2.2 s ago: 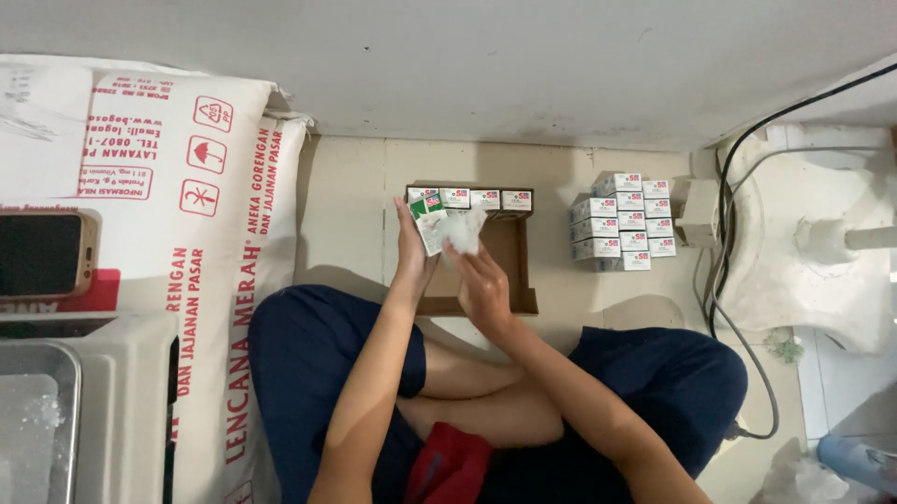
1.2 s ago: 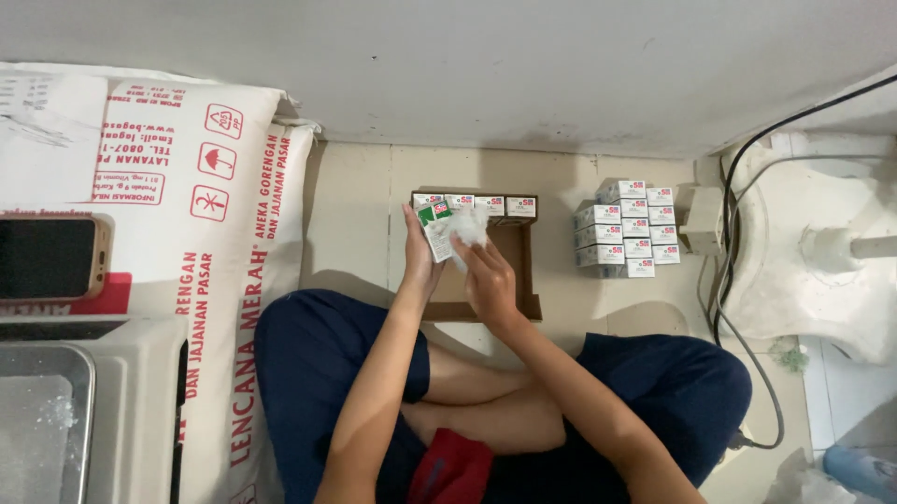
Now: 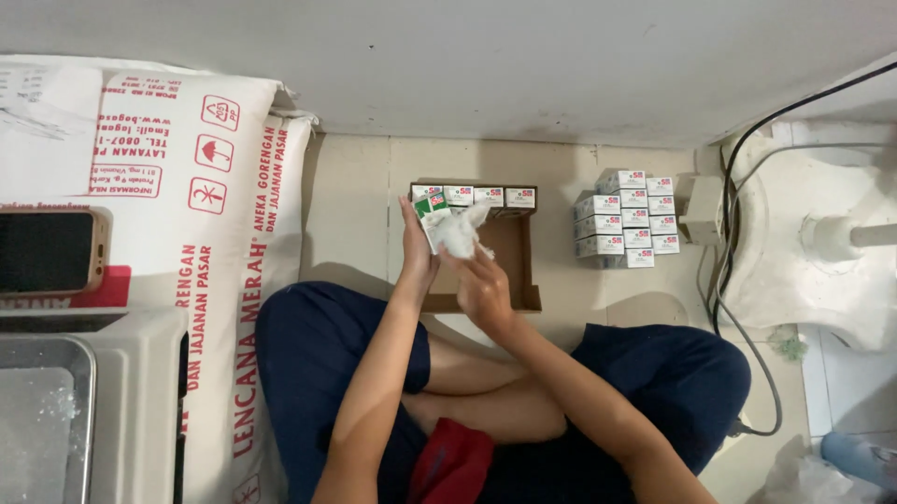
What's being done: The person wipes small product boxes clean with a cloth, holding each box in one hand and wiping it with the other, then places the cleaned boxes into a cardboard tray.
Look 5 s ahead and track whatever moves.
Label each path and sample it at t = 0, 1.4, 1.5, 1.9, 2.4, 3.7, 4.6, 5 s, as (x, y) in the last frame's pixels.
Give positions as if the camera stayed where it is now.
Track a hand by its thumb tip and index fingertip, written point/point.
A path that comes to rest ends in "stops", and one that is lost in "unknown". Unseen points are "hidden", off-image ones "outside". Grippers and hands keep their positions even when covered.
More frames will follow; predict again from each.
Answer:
small green and white product box: (435, 223) (432, 225) (435, 226) (445, 224) (445, 229) (445, 232) stops
left hand: (395, 196)/(429, 196) (392, 205)/(423, 199) (401, 206)/(431, 203) (413, 207)/(441, 206) (413, 193)/(446, 202) (415, 217)/(445, 197) (462, 210)/(467, 218) (445, 196)/(458, 208)
right hand: (457, 260)/(437, 250) (421, 293)/(422, 253) (420, 292)/(427, 255) (424, 287)/(432, 245) (439, 271)/(447, 232) (439, 281)/(440, 237) (433, 272)/(447, 262) (434, 270)/(447, 247)

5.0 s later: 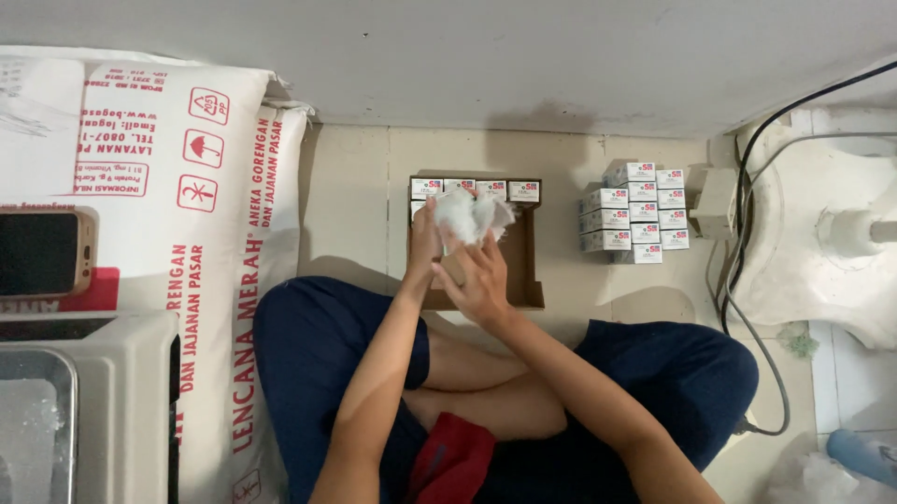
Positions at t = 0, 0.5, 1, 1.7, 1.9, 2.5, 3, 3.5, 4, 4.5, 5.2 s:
white wiping cloth: (471, 217) (477, 205) (458, 229) (467, 218) (456, 228) (478, 200) (473, 214) (449, 233) (458, 231) (469, 204) (462, 221)
left hand: (443, 186)/(457, 197) (435, 186)/(449, 198) (415, 203)/(430, 206) (425, 198)/(443, 200) (416, 200)/(440, 200) (430, 193)/(441, 194) (420, 191)/(439, 189) (410, 203)/(437, 200) (419, 196)/(445, 200) (432, 195)/(439, 189) (416, 209)/(444, 203)
right hand: (432, 262)/(445, 238) (441, 250)/(448, 216) (417, 280)/(434, 262) (435, 266)/(443, 240) (412, 284)/(429, 260) (442, 246)/(452, 208) (437, 262)/(447, 232) (418, 288)/(426, 262) (422, 283)/(430, 259) (440, 255)/(450, 220) (416, 289)/(433, 246)

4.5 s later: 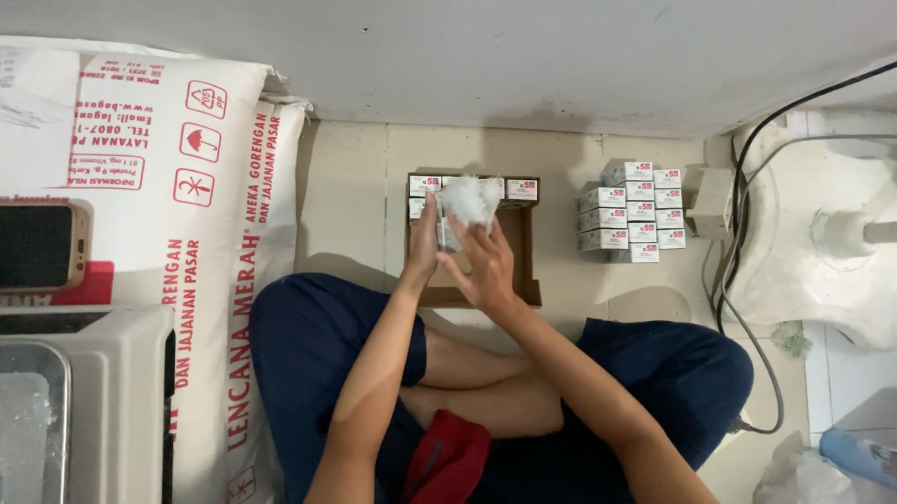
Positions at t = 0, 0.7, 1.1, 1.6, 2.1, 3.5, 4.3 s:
small green and white product box: (451, 225) hidden hidden (447, 217) (430, 212) (426, 211) (436, 211)
white wiping cloth: (469, 200) (462, 217) (459, 220) (480, 191) (450, 229) (450, 213) (454, 217)
left hand: (432, 191)/(439, 185) (415, 206)/(443, 200) (417, 196)/(459, 209) (419, 190)/(441, 185) (386, 194)/(410, 188) (383, 195)/(421, 183) (405, 188)/(419, 177)
right hand: (439, 251)/(450, 216) (415, 285)/(432, 242) (410, 286)/(429, 243) (436, 250)/(460, 198) (404, 306)/(421, 248) (410, 283)/(432, 230) (410, 285)/(428, 230)

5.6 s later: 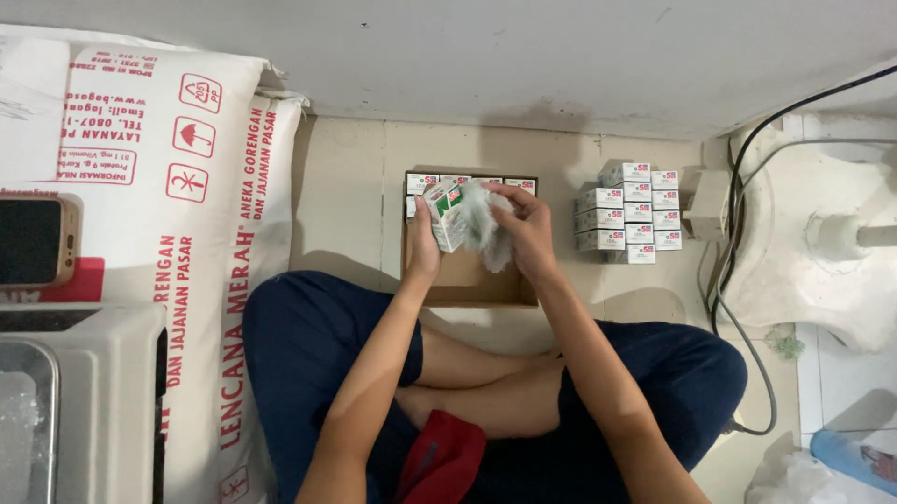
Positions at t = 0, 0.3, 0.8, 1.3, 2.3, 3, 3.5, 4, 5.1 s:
small green and white product box: (447, 214) (463, 223) (462, 223) (458, 226) (461, 237) (458, 242) (467, 239) stops
white wiping cloth: (486, 224) (494, 199) (490, 204) (484, 201) (480, 213) (467, 226) (486, 213) (470, 226) (485, 212)
left hand: (415, 197)/(443, 182) (443, 205)/(465, 183) (440, 205)/(461, 185) (433, 211)/(473, 201) (435, 212)/(477, 223) (442, 205)/(456, 242) (444, 208)/(474, 239) (440, 202)/(467, 236) (442, 205)/(474, 224)
right hand: (486, 211)/(486, 192) (496, 217)/(490, 186) (488, 210)/(499, 184) (487, 215)/(480, 203) (480, 223)/(472, 216) (463, 235)/(458, 228) (487, 216)/(483, 210) (469, 237)/(465, 230) (488, 218)/(481, 214)

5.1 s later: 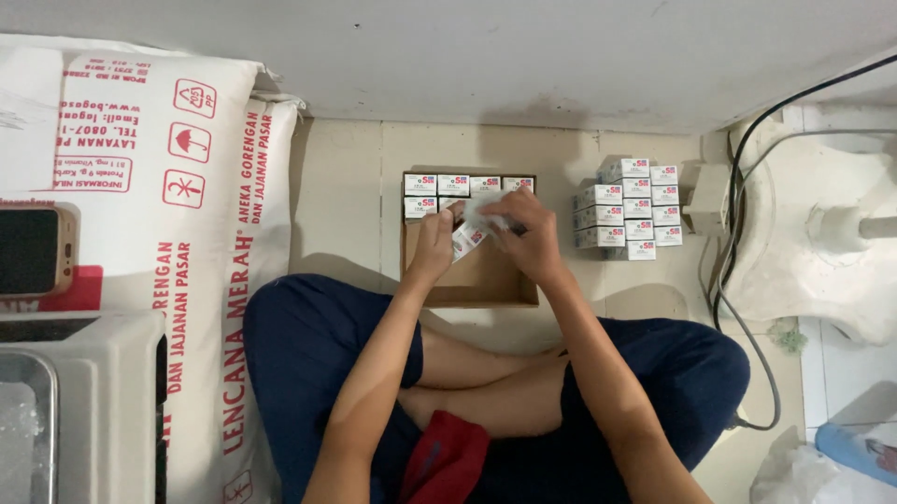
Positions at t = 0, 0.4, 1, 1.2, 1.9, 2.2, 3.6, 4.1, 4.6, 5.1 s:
small green and white product box: (465, 237) (469, 231) (461, 240) (467, 237) (470, 228) (457, 218) (508, 230) (523, 214) (511, 203) (509, 202)
white wiping cloth: (485, 211) (500, 209) (474, 224) (484, 217) (484, 206) (461, 197) (488, 174) (515, 163) (516, 174) (522, 159)
left hand: (442, 204)/(474, 223) (441, 205)/(485, 218) (447, 203)/(468, 230) (451, 204)/(469, 239) (458, 201)/(466, 230) (442, 188)/(463, 213) (491, 207)/(487, 222) (506, 187)/(534, 188) (508, 193)/(510, 163) (499, 182)/(511, 169)
right hand: (488, 217)/(481, 213) (504, 209)/(502, 203) (474, 228)/(474, 225) (481, 223)/(479, 219) (479, 215)/(475, 208) (461, 196)/(459, 185) (495, 188)/(485, 178) (525, 177)/(516, 163) (523, 190)/(513, 177) (525, 171)/(517, 163)

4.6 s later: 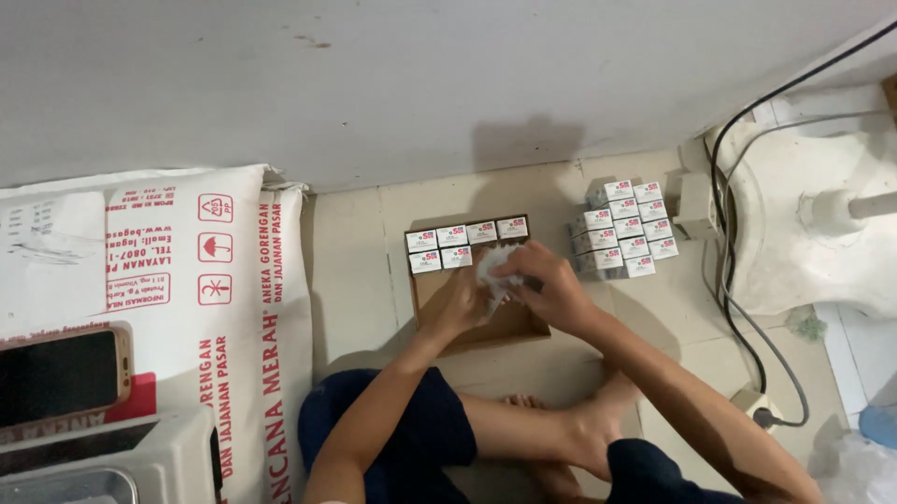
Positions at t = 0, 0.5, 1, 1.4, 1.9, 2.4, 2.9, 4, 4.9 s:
small green and white product box: (498, 293) (495, 292) (460, 256) (456, 269) (467, 279) (458, 274) (447, 260) (455, 268) (471, 280)
white wiping cloth: (498, 269) (502, 255) (469, 273) (457, 310) (468, 250) (457, 243) (444, 285) (461, 263) (471, 238)
left hand: (493, 285)/(491, 248) (481, 281)/(492, 250) (431, 228)/(465, 231) (431, 212)/(451, 240) (436, 236)/(456, 239) (437, 251)/(454, 244) (410, 241)/(451, 253) (436, 239)/(453, 232) (463, 253)/(458, 233)
right hand: (508, 282)/(496, 275) (507, 266)/(497, 261) (475, 290)/(464, 292) (464, 316)/(458, 314) (478, 261)/(472, 261) (455, 268)/(451, 259) (453, 305)/(448, 306) (467, 283)/(462, 276) (482, 251)/(474, 248)

